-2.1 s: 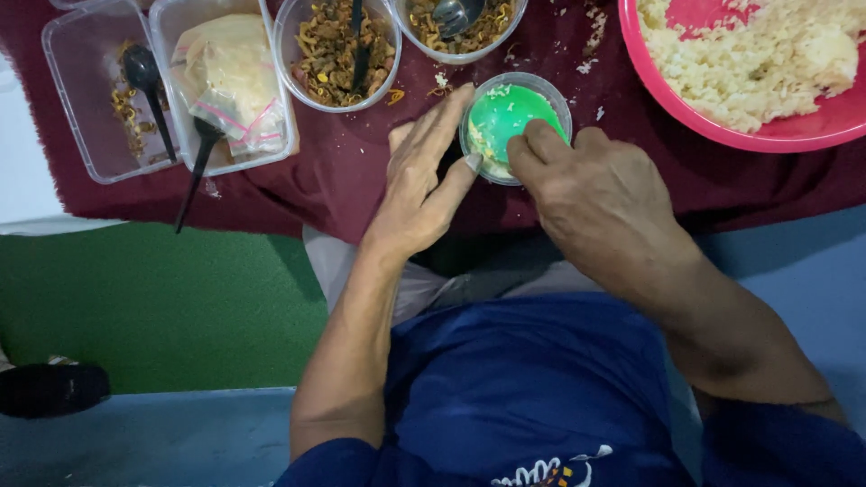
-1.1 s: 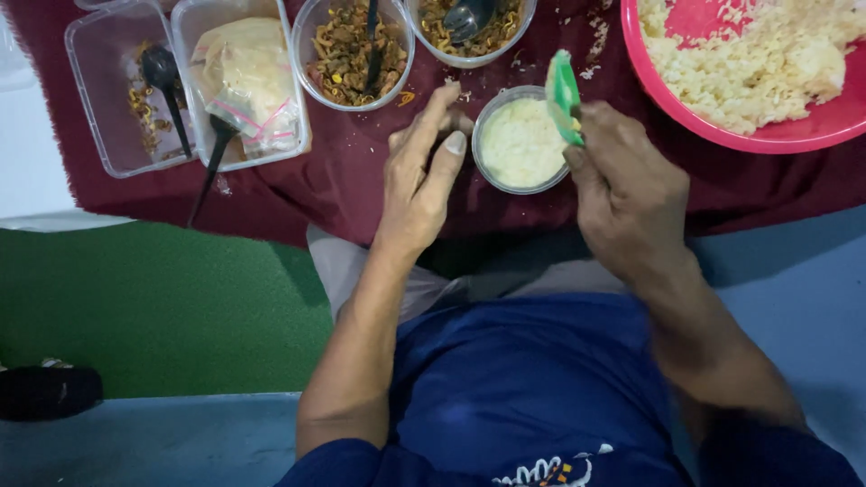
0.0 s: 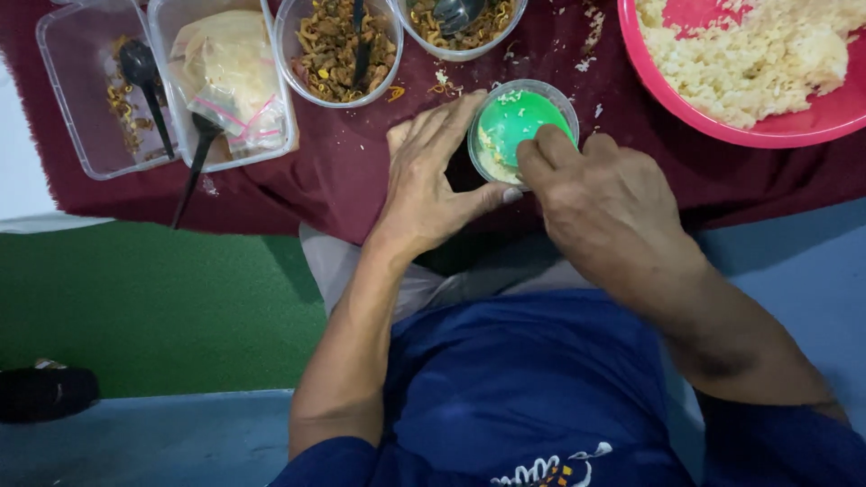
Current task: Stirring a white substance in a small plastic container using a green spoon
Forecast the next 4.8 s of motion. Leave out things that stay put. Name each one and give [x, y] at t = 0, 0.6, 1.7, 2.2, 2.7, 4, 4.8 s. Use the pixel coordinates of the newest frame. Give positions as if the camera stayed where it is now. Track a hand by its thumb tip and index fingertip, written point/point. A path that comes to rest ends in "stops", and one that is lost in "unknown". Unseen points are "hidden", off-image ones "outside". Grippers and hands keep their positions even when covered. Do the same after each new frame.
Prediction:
green plastic spoon: [529, 129] [529, 129] [556, 127] [584, 76] [537, 123] [531, 124] [563, 99]
left hand: [520, 192]/[482, 95] [514, 189]/[485, 97] [519, 190]/[472, 80] [516, 185]/[468, 83] [515, 176]/[483, 87] [511, 177]/[486, 95] [490, 163]/[455, 79]
right hand: [552, 176]/[538, 162] [552, 189]/[546, 166] [565, 175]/[563, 147] [588, 127]/[590, 103] [559, 185]/[543, 150] [555, 168]/[553, 158] [573, 147]/[574, 122]

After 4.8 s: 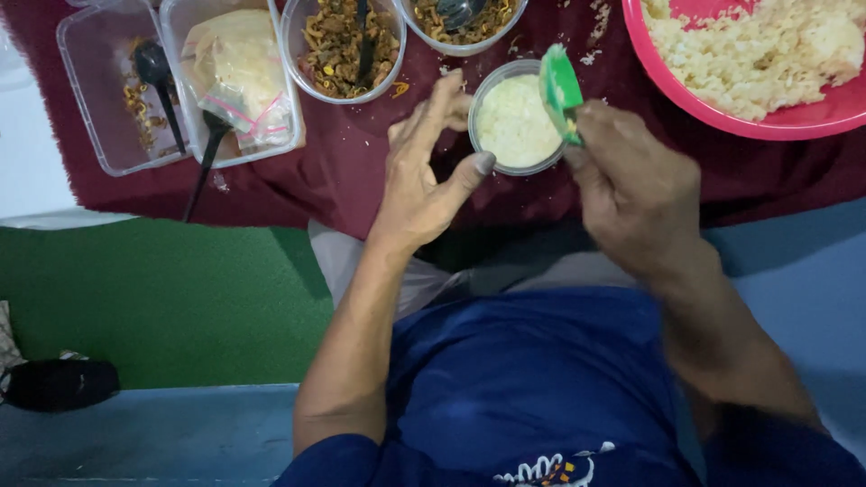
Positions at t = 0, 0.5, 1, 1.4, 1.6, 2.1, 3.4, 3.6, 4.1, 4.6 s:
green plastic spoon: [562, 95] [544, 112] [532, 113] [531, 114] [530, 114] [530, 114] [540, 91] [568, 84] [576, 77] [540, 112]
left hand: [489, 159]/[455, 76] [519, 172]/[470, 73] [515, 165]/[484, 84] [511, 165]/[485, 88] [508, 164]/[483, 89] [506, 160]/[483, 90] [486, 145]/[477, 85] [481, 147]/[469, 77] [510, 174]/[453, 73] [523, 170]/[484, 80]
right hand: [572, 143]/[572, 118] [562, 156]/[551, 148] [559, 166]/[542, 139] [563, 171]/[542, 149] [564, 161]/[544, 150] [561, 160]/[545, 146] [552, 140]/[542, 117] [580, 135]/[576, 106] [589, 117]/[580, 96] [558, 169]/[545, 142]

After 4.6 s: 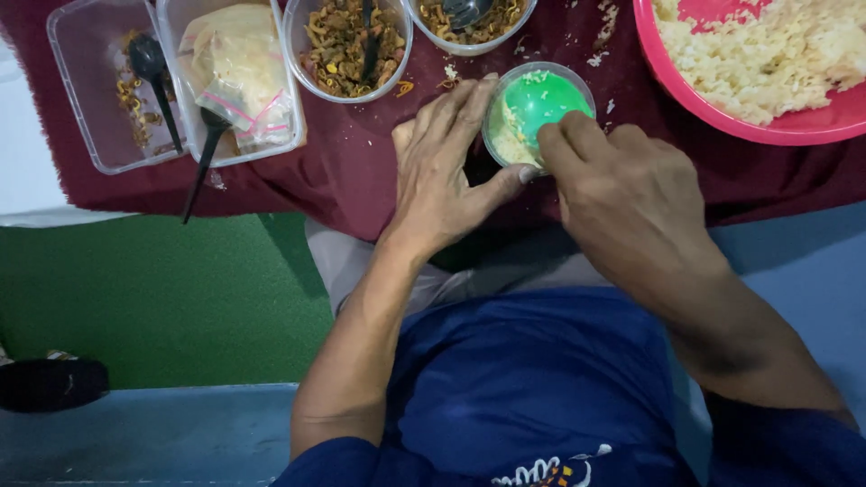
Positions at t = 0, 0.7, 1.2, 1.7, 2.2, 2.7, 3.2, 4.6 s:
green plastic spoon: [549, 112] [541, 114] [539, 114] [536, 115] [551, 105] [581, 59] [540, 119] [535, 102]
left hand: [530, 171]/[493, 79] [526, 169]/[497, 84] [514, 159]/[499, 86] [510, 159]/[497, 79] [510, 162]/[493, 73] [500, 154]/[469, 65] [502, 149]/[484, 73] [500, 142]/[487, 73]
right hand: [567, 170]/[555, 143] [571, 158]/[559, 154] [574, 165]/[553, 144] [574, 162]/[541, 133] [550, 148]/[547, 133] [579, 109]/[581, 89] [572, 169]/[546, 147] [579, 143]/[540, 123]

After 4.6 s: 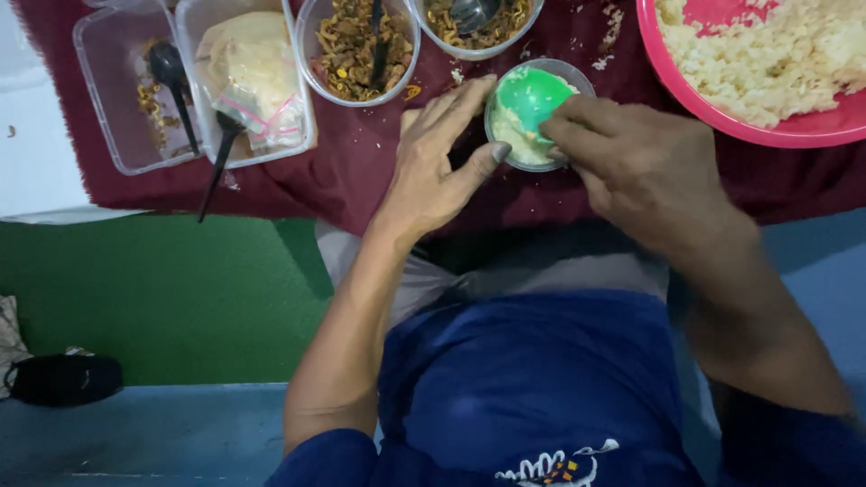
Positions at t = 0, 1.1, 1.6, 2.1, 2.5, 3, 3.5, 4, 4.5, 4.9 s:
green plastic spoon: [539, 107] [551, 131] [541, 122] [540, 121] [544, 122] [579, 94] [559, 125] [540, 114] stops
left hand: [504, 146]/[491, 79] [525, 185]/[483, 70] [524, 178]/[501, 88] [519, 179]/[501, 93] [516, 169]/[498, 91] [493, 152]/[459, 64] [516, 169]/[475, 68] [514, 165]/[495, 85] stops
right hand: [581, 147]/[543, 127] [568, 173]/[558, 163] [573, 172]/[559, 158] [582, 165]/[572, 159] [578, 157]/[556, 145] [589, 146]/[595, 120] [578, 166]/[569, 166] [567, 162]/[559, 154] [571, 152]/[565, 157] [573, 154]/[567, 150]

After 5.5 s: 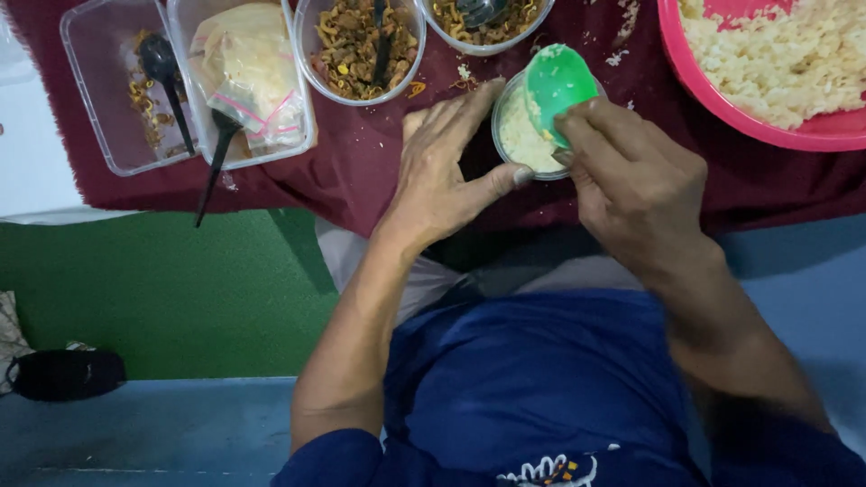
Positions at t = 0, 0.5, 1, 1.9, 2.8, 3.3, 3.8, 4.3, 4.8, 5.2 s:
green plastic spoon: [563, 92] [583, 34] [590, 81] [551, 114] [539, 115] [602, 104] [593, 65] [553, 115] [543, 111] [541, 110]
left hand: [527, 174]/[500, 85] [522, 168]/[477, 72] [520, 175]/[466, 65] [518, 163]/[494, 82] [511, 154]/[493, 88] [512, 157]/[482, 71] [515, 168]/[470, 68] [518, 163]/[491, 77] stops
right hand: [574, 132]/[561, 120] [582, 79]/[582, 66] [594, 137]/[600, 110] [578, 170]/[569, 157] [570, 157]/[562, 143] [609, 151]/[617, 126] [595, 114]/[610, 89] [580, 167]/[566, 146] [572, 158]/[564, 155] [569, 154]/[571, 153]

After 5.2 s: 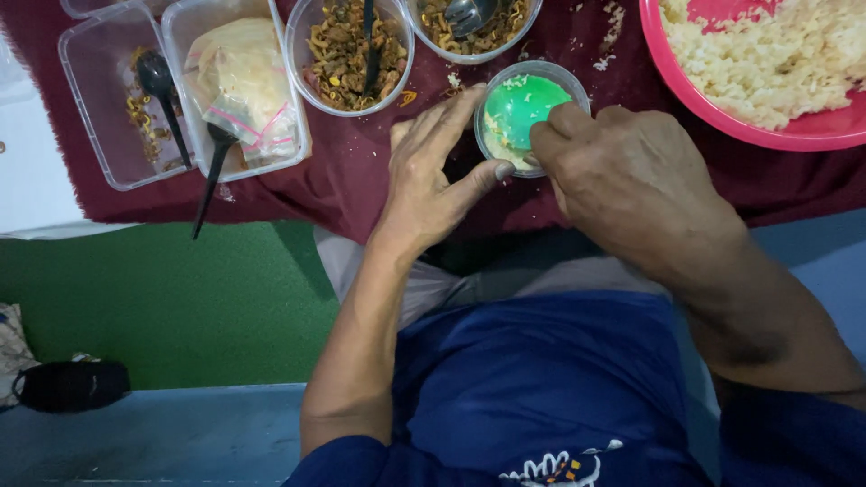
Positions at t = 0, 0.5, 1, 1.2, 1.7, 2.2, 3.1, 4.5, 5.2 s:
green plastic spoon: [530, 115] [532, 113] [547, 103] [545, 77] [542, 128] [536, 122] [527, 121] [539, 112] [531, 113]
left hand: [509, 166]/[484, 90] [506, 162]/[483, 89] [508, 173]/[458, 70] [493, 153]/[447, 67] [516, 186]/[477, 84] [513, 175]/[487, 93] [507, 166]/[484, 93] [504, 156]/[483, 87] [503, 157]/[483, 87]
right hand: [560, 158]/[561, 157] [565, 158]/[558, 148] [553, 153]/[551, 135] [547, 127]/[550, 109] [569, 169]/[555, 160] [564, 166]/[558, 168] [550, 160]/[537, 142] [564, 158]/[556, 149] [569, 155]/[565, 157]

